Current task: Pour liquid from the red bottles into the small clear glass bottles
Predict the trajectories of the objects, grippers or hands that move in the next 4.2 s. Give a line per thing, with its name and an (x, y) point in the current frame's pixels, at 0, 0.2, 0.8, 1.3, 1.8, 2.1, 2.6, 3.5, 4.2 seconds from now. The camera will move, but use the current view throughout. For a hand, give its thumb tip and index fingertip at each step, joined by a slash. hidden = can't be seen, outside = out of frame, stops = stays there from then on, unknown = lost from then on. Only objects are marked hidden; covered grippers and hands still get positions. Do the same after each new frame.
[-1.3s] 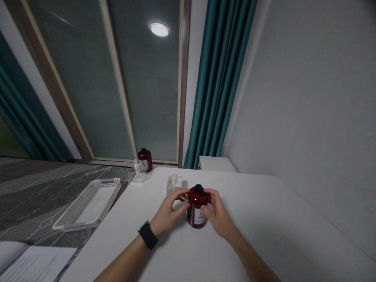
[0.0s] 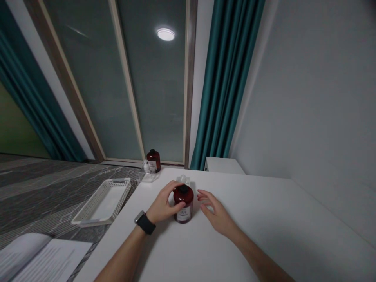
red bottle with white label: (183, 204) (175, 198) (172, 191) (175, 183) stops
small clear glass bottle: (184, 180) (184, 180) (191, 184) (215, 197) (220, 198) (221, 197) (237, 189) (270, 177) (288, 175)
left hand: (184, 202)/(186, 186) (176, 196)/(177, 182) (173, 188)/(171, 175) (177, 185)/(170, 171) (193, 204)/(196, 193) (210, 212)/(208, 187) (228, 202)/(227, 186) (262, 189)/(256, 176) (283, 185)/(277, 172)
right hand: (201, 205)/(197, 191) (194, 196)/(192, 184) (193, 191)/(194, 180) (219, 203)/(218, 191) (221, 205)/(220, 191) (220, 205)/(219, 190) (234, 203)/(232, 186) (295, 188)/(298, 183) (312, 194)/(317, 193)

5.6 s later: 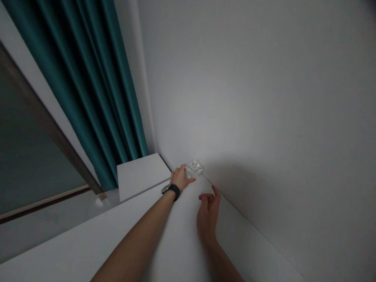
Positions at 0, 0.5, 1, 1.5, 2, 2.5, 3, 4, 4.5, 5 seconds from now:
left hand: (194, 179)/(187, 167) (191, 185)/(185, 169) (176, 203)/(178, 204) (133, 241)/(136, 244) outside unknown
right hand: (206, 195)/(211, 186) (205, 194)/(211, 185) (205, 197)/(204, 192) (184, 213)/(182, 204) outside unknown

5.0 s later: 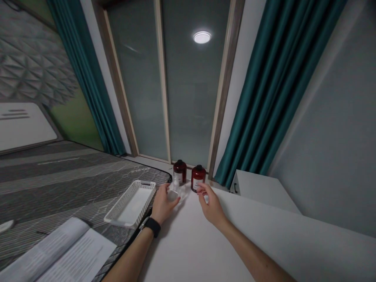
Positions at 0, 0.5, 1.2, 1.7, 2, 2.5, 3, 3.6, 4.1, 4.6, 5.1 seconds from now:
square clear glass bottle: (174, 193) (199, 205) (206, 209) (206, 210) (206, 211) (214, 220) (255, 253) outside outside outside (218, 253)
dark red bottle with white label: (180, 172) (180, 172) (180, 172) (180, 173) (179, 179) (185, 198) (215, 213) (236, 218) stops
black bottle cap: (180, 161) (180, 161) (180, 161) (180, 161) (178, 167) (186, 183) (217, 196) (238, 200) stops
left hand: (177, 196)/(171, 185) (192, 217)/(194, 203) (178, 181)/(173, 172) (184, 170)/(179, 164) (183, 177)/(179, 169) (189, 196)/(187, 184) (220, 213)/(217, 196) (244, 217)/(233, 197) (226, 251)/(225, 236) (229, 280)/(233, 241) (202, 242)/(205, 221)
right hand: (200, 194)/(196, 184) (208, 215)/(204, 204) (214, 219)/(211, 210) (214, 220)/(211, 211) (213, 220)/(211, 210) (220, 228)/(217, 217) (259, 261)/(254, 240) outside/(268, 240) outside/(255, 242) outside/(251, 241) (264, 271)/(257, 241)

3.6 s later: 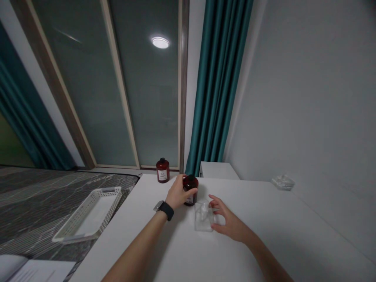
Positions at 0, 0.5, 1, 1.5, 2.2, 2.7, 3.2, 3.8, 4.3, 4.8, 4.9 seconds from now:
square clear glass bottle: (204, 216) (195, 219) (191, 218) (171, 207) (172, 201) (173, 200) (179, 197) stops
dark red bottle with white label: (190, 190) (190, 191) (190, 191) (190, 191) (190, 191) (192, 192) (210, 215) (209, 218) (206, 223) stops
black bottle cap: (191, 177) (191, 178) (191, 178) (191, 178) (191, 178) (194, 179) (213, 200) (211, 203) (207, 206) stops
left hand: (195, 188)/(188, 177) (181, 212)/(182, 205) (184, 231)/(188, 206) (166, 215)/(167, 200) (168, 210)/(166, 196) (169, 207)/(168, 194) (174, 205)/(173, 190) (188, 204)/(193, 197) (210, 209)/(214, 206) (211, 208)/(209, 206) (209, 210)/(207, 207)
right hand: (213, 227)/(210, 198) (202, 231)/(202, 201) (200, 229)/(200, 202) (208, 217)/(205, 201) (200, 192)/(199, 181) (190, 186)/(190, 178) (212, 210)/(209, 194) (217, 199)/(209, 201) (212, 200)/(204, 204) stops

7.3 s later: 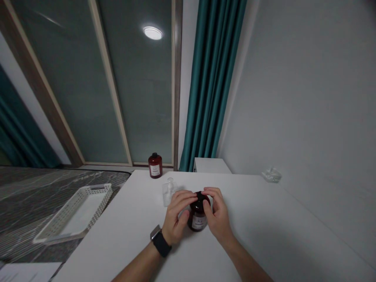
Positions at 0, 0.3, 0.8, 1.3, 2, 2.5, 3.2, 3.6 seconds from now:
black bottle cap: (200, 195) (200, 195) (200, 195) (200, 194) (211, 187) (218, 195) (217, 197) hidden
left hand: (190, 212)/(199, 201) (189, 210)/(200, 199) (191, 210)/(201, 201) (192, 211)/(201, 201) (191, 204)/(198, 202) (190, 203)/(199, 202) stops
right hand: (205, 199)/(202, 194) (205, 199)/(202, 194) (204, 199)/(201, 192) (203, 199)/(200, 191) (212, 189)/(214, 187) (217, 197)/(214, 190) (217, 194)/(215, 187) (207, 199)/(202, 192)

